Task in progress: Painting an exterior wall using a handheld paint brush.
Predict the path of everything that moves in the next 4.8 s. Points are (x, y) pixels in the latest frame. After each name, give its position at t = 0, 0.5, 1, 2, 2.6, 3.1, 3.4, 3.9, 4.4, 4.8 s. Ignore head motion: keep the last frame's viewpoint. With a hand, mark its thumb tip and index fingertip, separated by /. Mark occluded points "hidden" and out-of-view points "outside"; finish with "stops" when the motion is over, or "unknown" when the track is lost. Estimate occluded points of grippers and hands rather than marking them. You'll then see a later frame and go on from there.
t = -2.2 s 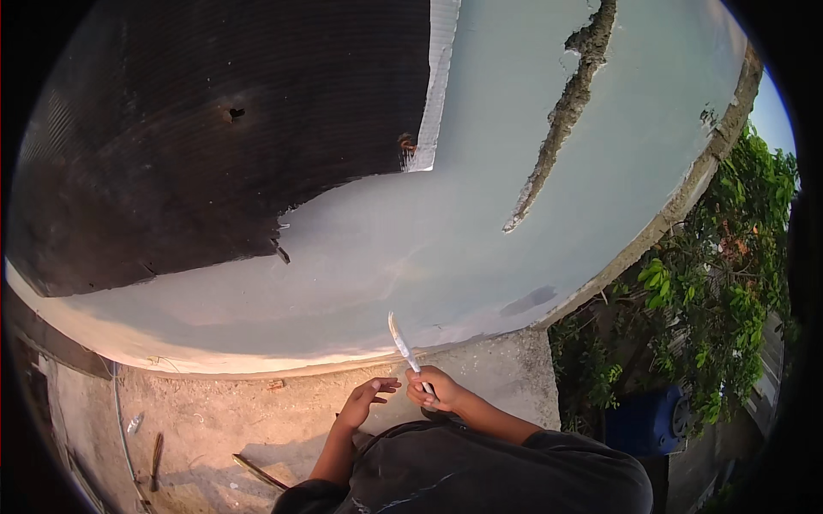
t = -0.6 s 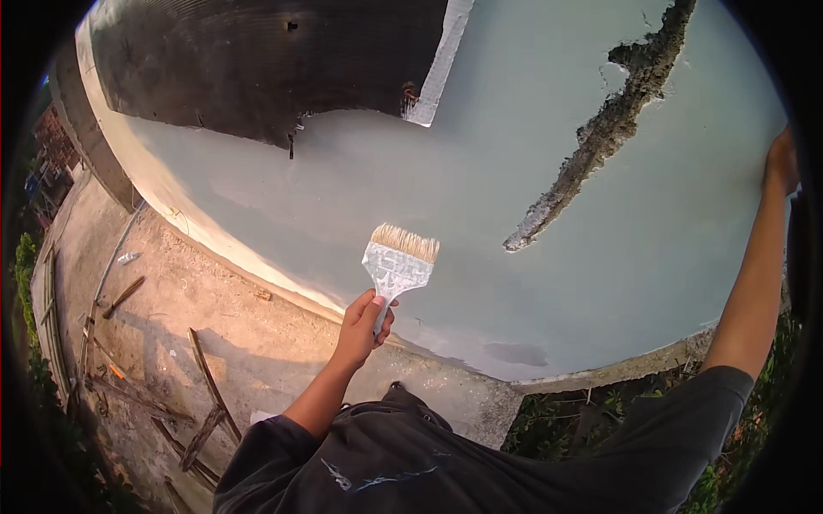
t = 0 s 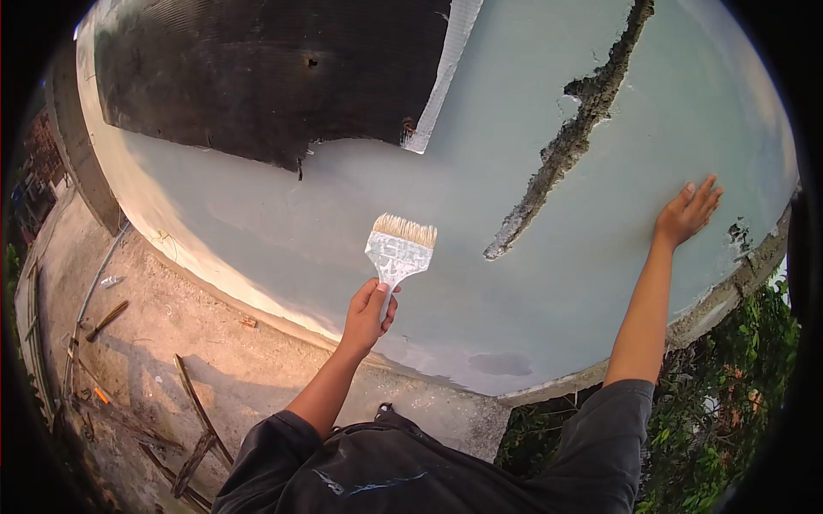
wide white paint brush: (396, 260) (401, 223) (417, 198) (413, 228) (411, 229) (407, 246) (411, 221) (412, 205) (420, 220) (400, 252)
left hand: (384, 285)/(397, 292) (390, 251)/(402, 259) (401, 230)/(415, 239) (402, 255)/(412, 264) (397, 253)/(408, 265) (391, 269)/(399, 285) (399, 242)/(408, 260) (399, 229)/(407, 248) (405, 242)/(412, 261) (387, 272)/(394, 288)

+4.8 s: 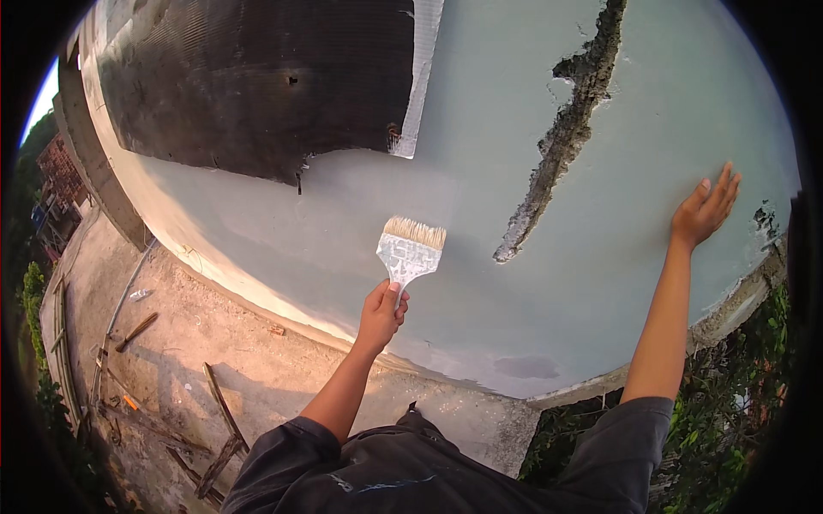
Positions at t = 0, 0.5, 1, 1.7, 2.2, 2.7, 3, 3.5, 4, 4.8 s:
wide white paint brush: (408, 260) (379, 272) (378, 245) (357, 272) (366, 243) (396, 229) (390, 287) (383, 300) (389, 301) (390, 274)
left hand: (395, 280)/(404, 297) (371, 285)/(380, 301) (368, 264)/(379, 280) (353, 290)/(362, 306) (356, 263)/(365, 279) (386, 252)/(397, 270) (380, 304)/(389, 319) (376, 313)/(384, 328) (380, 317)/(387, 333) (380, 294)/(390, 311)

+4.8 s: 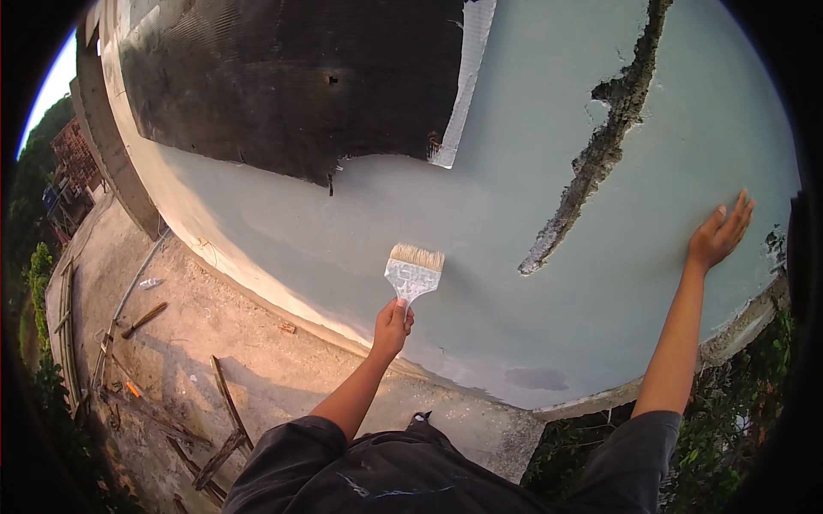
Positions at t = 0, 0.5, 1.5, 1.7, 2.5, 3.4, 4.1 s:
wide white paint brush: (411, 279) (404, 293) (397, 315) (407, 296) (393, 319) (394, 298) (422, 293)
left hand: (401, 298)/(410, 316) (395, 311)/(404, 327) (391, 328)/(397, 342) (396, 313)/(403, 329) (386, 333)/(391, 347) (385, 312)/(391, 326) (413, 311)/(418, 327)

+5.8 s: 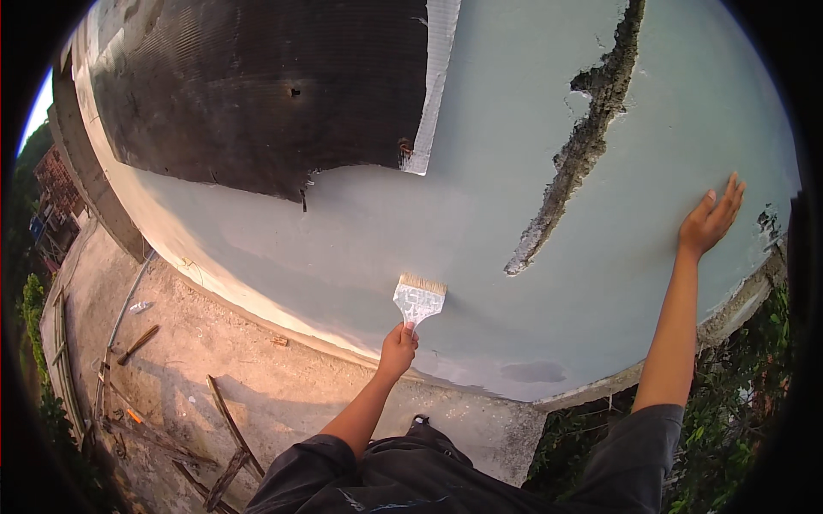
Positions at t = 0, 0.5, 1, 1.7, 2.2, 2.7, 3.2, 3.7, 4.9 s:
wide white paint brush: (418, 305) (419, 296) (415, 285) (417, 308) (417, 298) (416, 295) (402, 269) (372, 311) (334, 268)
left hand: (409, 323)/(414, 339) (411, 315)/(416, 330) (407, 306)/(416, 322) (410, 327)/(416, 345) (409, 318)/(413, 334) (408, 314)/(414, 330) (388, 291)/(399, 309) (365, 327)/(372, 342) (326, 283)/(337, 302)

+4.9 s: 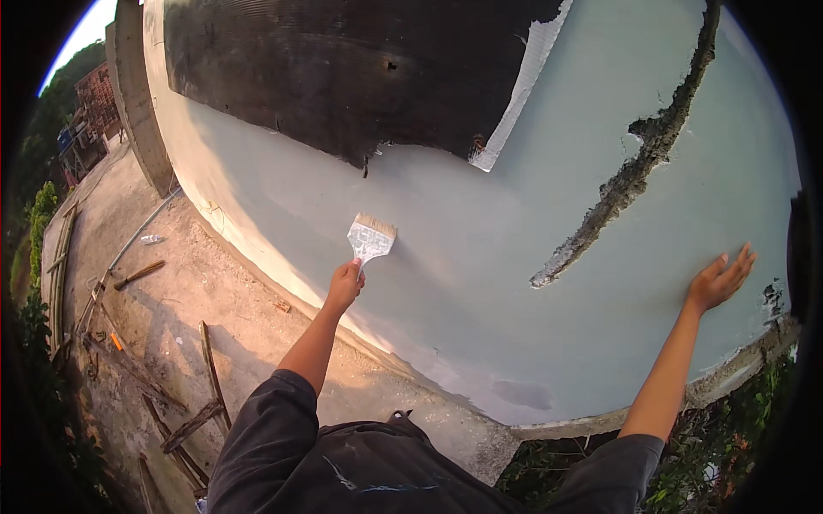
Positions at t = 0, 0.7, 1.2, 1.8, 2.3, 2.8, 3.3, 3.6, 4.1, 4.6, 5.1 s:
wide white paint brush: (368, 243) (371, 243) (362, 271) (347, 263) (337, 278) (299, 367) (278, 430) (252, 479) (255, 504) stops
left hand: (357, 255)/(362, 276) (362, 258)/(369, 277) (354, 285)/(358, 302) (338, 276)/(342, 296) (330, 299)/(339, 317) (298, 384)/(312, 398) (286, 446)/(301, 452) (268, 491)/(273, 489) outside/(271, 513) (256, 509)/(263, 510) (260, 509)/(267, 510)

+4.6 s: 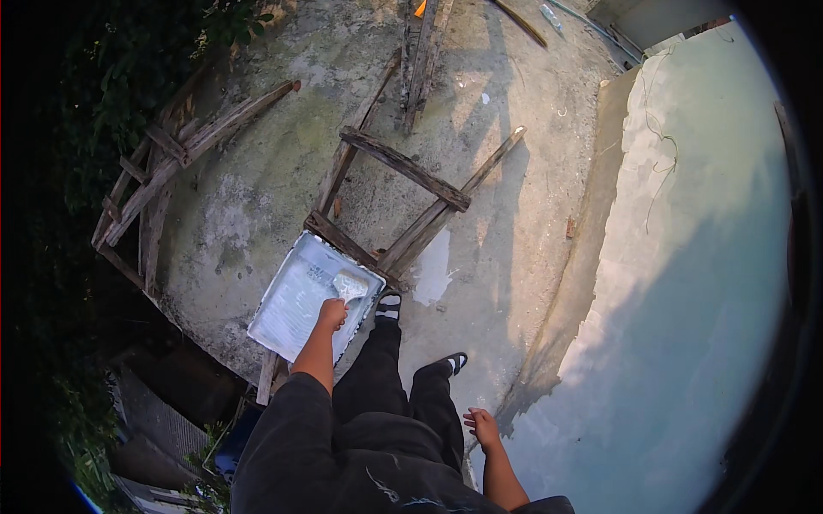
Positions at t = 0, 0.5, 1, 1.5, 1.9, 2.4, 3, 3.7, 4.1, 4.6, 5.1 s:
wide white paint brush: (348, 287) (349, 289) (351, 289) (336, 285) (319, 279) (372, 282) (655, 431) (659, 485) (657, 507) outside hidden
left hand: (342, 299)/(346, 309) (343, 301)/(346, 311) (344, 298)/(347, 308) (330, 305)/(334, 314) (317, 302)/(323, 313) (366, 312)/(375, 322) (629, 450)/(621, 447) (645, 492)/(637, 493) (647, 511)/(638, 512) outside outside
right hand: (474, 411)/(468, 410) (470, 408)/(464, 407) (472, 408)/(466, 406) (488, 404)/(482, 400) (486, 404)/(482, 402) (498, 407)/(493, 402) (492, 442)/(487, 438) outside unknown

